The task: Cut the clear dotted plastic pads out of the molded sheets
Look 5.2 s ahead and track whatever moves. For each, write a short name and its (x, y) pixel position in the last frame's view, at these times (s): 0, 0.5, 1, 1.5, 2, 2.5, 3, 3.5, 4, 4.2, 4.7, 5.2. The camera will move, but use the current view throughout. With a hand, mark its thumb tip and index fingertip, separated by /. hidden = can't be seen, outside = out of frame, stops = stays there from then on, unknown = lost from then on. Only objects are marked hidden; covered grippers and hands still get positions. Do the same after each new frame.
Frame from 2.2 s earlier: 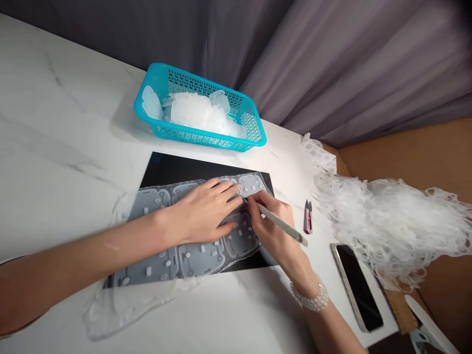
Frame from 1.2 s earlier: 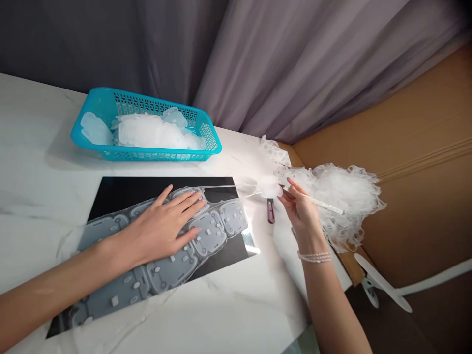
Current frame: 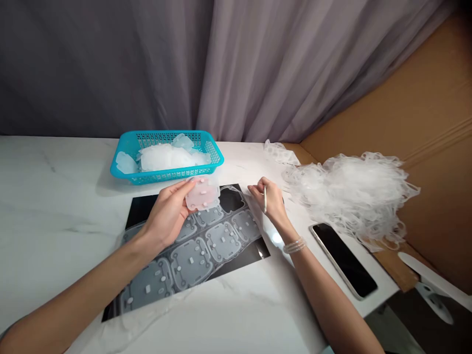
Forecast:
white craft knife: (265, 200) (292, 203) (301, 198) (311, 193) (307, 195) (306, 202) (329, 190) (304, 204) (269, 241) (310, 223) (311, 206) (306, 198)
clear dotted plastic pad: (202, 194) (209, 199) (211, 202) (211, 201) (209, 202) (210, 204) (210, 204) (216, 209) (219, 211) (220, 209) (222, 211) (166, 128)
left hand: (200, 180)/(206, 180) (194, 185)/(212, 183) (196, 185)/(215, 185) (197, 185)/(214, 187) (197, 189)/(212, 185) (201, 192)/(214, 188) (200, 193)/(214, 189) (213, 199)/(222, 193) (202, 188)/(228, 197) (199, 186)/(228, 195) (202, 188)/(229, 196) (181, 149)/(177, 133)
right hand: (253, 187)/(263, 191) (275, 179)/(286, 192) unknown

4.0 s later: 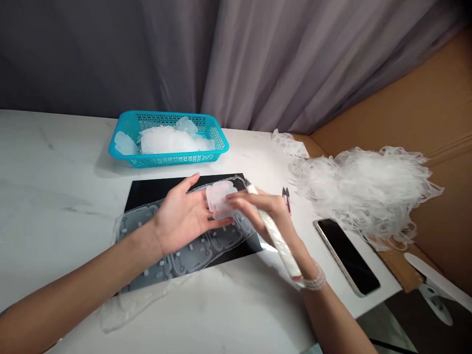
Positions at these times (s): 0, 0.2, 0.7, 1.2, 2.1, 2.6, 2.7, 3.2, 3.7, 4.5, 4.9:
white craft knife: (274, 234) (323, 218) (323, 200) (318, 191) (294, 255) (271, 265) (271, 267) (262, 274) (248, 271) (385, 267) (361, 288)
clear molded plastic sheet: (177, 241) (177, 241) (177, 241) (177, 241) (177, 241) (177, 241) (177, 241) (177, 241) (177, 241) (169, 245) (168, 252)
clear dotted plastic pad: (222, 200) (222, 197) (225, 200) (167, 105) hidden hidden hidden hidden hidden hidden hidden
clear dotted plastic pad: (247, 216) (247, 216) (247, 216) (247, 216) (247, 216) (247, 216) (247, 216) (247, 216) (247, 216) (294, 214) (234, 238)
left hand: (204, 174)/(231, 186) (201, 171)/(232, 183) (205, 174)/(233, 184) (183, 131)/(179, 113) (226, 242)/(238, 226) (226, 247)/(234, 229) (226, 248)/(234, 230) (225, 248)/(234, 228) (226, 247)/(233, 227) (246, 229)/(249, 222) (256, 240)/(255, 221)
right hand: (243, 195)/(233, 202) (293, 169)/(268, 176) (302, 166)/(278, 171) (316, 164)/(279, 163) (257, 227)/(253, 229) (243, 232)/(238, 231) (242, 232)/(237, 229) (242, 235)/(235, 239) (238, 234)/(225, 218) (335, 222)/(322, 206) (314, 224)/(301, 251)

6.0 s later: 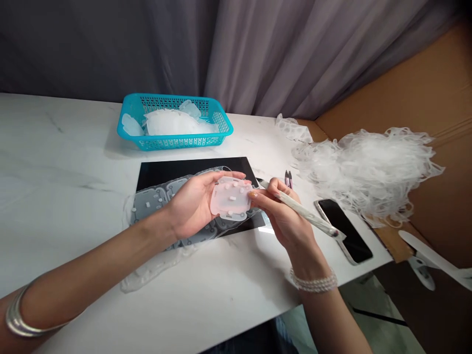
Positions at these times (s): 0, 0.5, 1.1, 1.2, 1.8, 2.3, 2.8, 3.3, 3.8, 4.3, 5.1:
white craft knife: (301, 209) (315, 212) (340, 232) (338, 229) (265, 200) (269, 180) (307, 193) (256, 235) (246, 240) (246, 260) (270, 229)
clear molded plastic sheet: (181, 218) (181, 218) (181, 218) (181, 218) (186, 212) (189, 209) (189, 206) (187, 209) stops
clear dotted plastic pad: (232, 198) (244, 192) (230, 195) (215, 172) hidden hidden hidden hidden hidden hidden hidden
clear dotted plastic pad: hidden hidden hidden (228, 210) (227, 210) (231, 200) (230, 197) (230, 199) (230, 199) (230, 199) (230, 194)
left hand: (228, 174)/(245, 176) (224, 171)/(240, 173) (221, 171)/(240, 177) (213, 158)/(224, 151) (188, 173)/(199, 165) (181, 175)/(183, 180) (205, 218)/(221, 213) (208, 228)/(226, 215) (209, 232)/(225, 215) (208, 230)/(220, 211) (202, 230)/(218, 212)
right hand: (251, 192)/(276, 199) (265, 187)/(288, 197) (302, 185)/(302, 206) (303, 187)/(302, 207) (261, 189)/(265, 190) (262, 170)/(266, 171) (286, 163)/(271, 165) (230, 216)/(227, 217) (226, 217)/(221, 216) (231, 227)/(222, 231) (249, 200)/(235, 192)

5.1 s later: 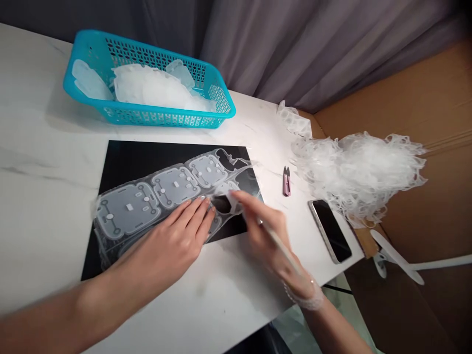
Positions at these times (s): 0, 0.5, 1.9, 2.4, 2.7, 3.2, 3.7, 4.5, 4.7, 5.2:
white craft knife: (277, 241) (368, 269) (305, 212) (311, 215) (313, 215) (298, 221) (294, 221) (299, 219) (292, 222) (346, 229)
clear molded plastic sheet: (171, 208) hidden (186, 221) (186, 221) (186, 221) (186, 221) (186, 221) (186, 221) (186, 221) (196, 225)
clear dotted plastic pad: (227, 191) (265, 196) (219, 195) (226, 194) (229, 193) (227, 191) (226, 185) (225, 185) (229, 183) (159, 92)
right hand: (252, 202)/(236, 192) (311, 221)/(292, 198) (248, 189)/(277, 194) (254, 189)/(281, 195) (256, 187)/(283, 195) (244, 201)/(275, 199) (247, 197)/(270, 200) (260, 178)/(286, 199) (254, 179)/(283, 198) (323, 172)/(296, 181)

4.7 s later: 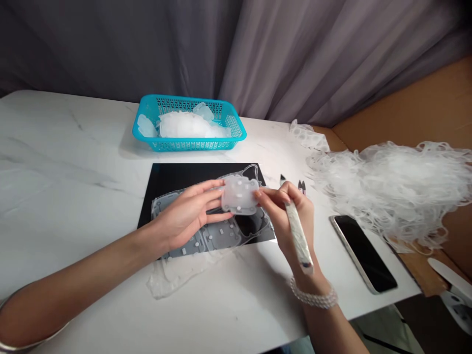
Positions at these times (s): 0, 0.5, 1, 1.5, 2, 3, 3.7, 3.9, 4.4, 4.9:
white craft knife: (295, 228) (345, 235) (296, 216) (285, 225) (259, 225) (277, 223) (250, 226) (247, 227) (242, 239) (332, 185)
clear molded plastic sheet: (203, 222) (210, 223) (203, 220) (208, 233) (208, 232) (207, 240) stops
clear dotted plastic pad: (240, 195) (190, 131) hidden hidden hidden hidden hidden hidden hidden hidden
clear dotted plastic pad: hidden (239, 189) (235, 187) (229, 192) (228, 193) (222, 190) (222, 190) (222, 190) (222, 190) (276, 173)
left hand: (228, 187)/(233, 182) (198, 131)/(202, 120) (214, 194)/(226, 178) (218, 221)/(221, 198) (218, 221)/(220, 198) (219, 225)/(222, 206) (216, 226)/(220, 207) stops
right hand: (258, 190)/(286, 207) (316, 181)/(295, 191) (270, 184)/(258, 193) (259, 190)/(255, 193) (238, 207)/(243, 211) (246, 195)/(245, 187) (222, 205)/(213, 201) (222, 204)/(215, 207) (229, 208)/(215, 197) (298, 173)/(285, 166)

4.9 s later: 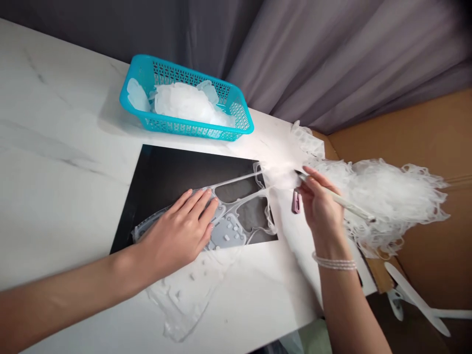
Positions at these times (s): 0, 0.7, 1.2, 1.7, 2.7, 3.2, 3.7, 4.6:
white craft knife: (336, 197) (314, 219) (285, 201) (300, 211) (332, 217) (286, 246) (304, 254) (260, 306)
clear molded plastic sheet: (199, 241) (205, 249) (210, 238) (218, 243) (218, 243) (219, 231) (214, 213) (213, 213)
clear dotted plastic pad: (280, 175) (224, 224) (214, 190) (218, 182) (180, 96) hidden hidden hidden
left hand: (210, 222)/(216, 200) (238, 209)/(236, 199) (223, 173)/(221, 164) (218, 155)/(222, 151) (200, 101)/(188, 54) (217, 231)/(227, 207) (217, 251)/(226, 226) (211, 252)/(226, 230)
right hand: (304, 179)/(290, 169) (286, 187)/(264, 200) (268, 184)/(281, 194) (254, 188)/(271, 194) (326, 182)/(291, 182) (270, 206)/(257, 199) (269, 216)/(261, 209) (243, 255)/(229, 245)

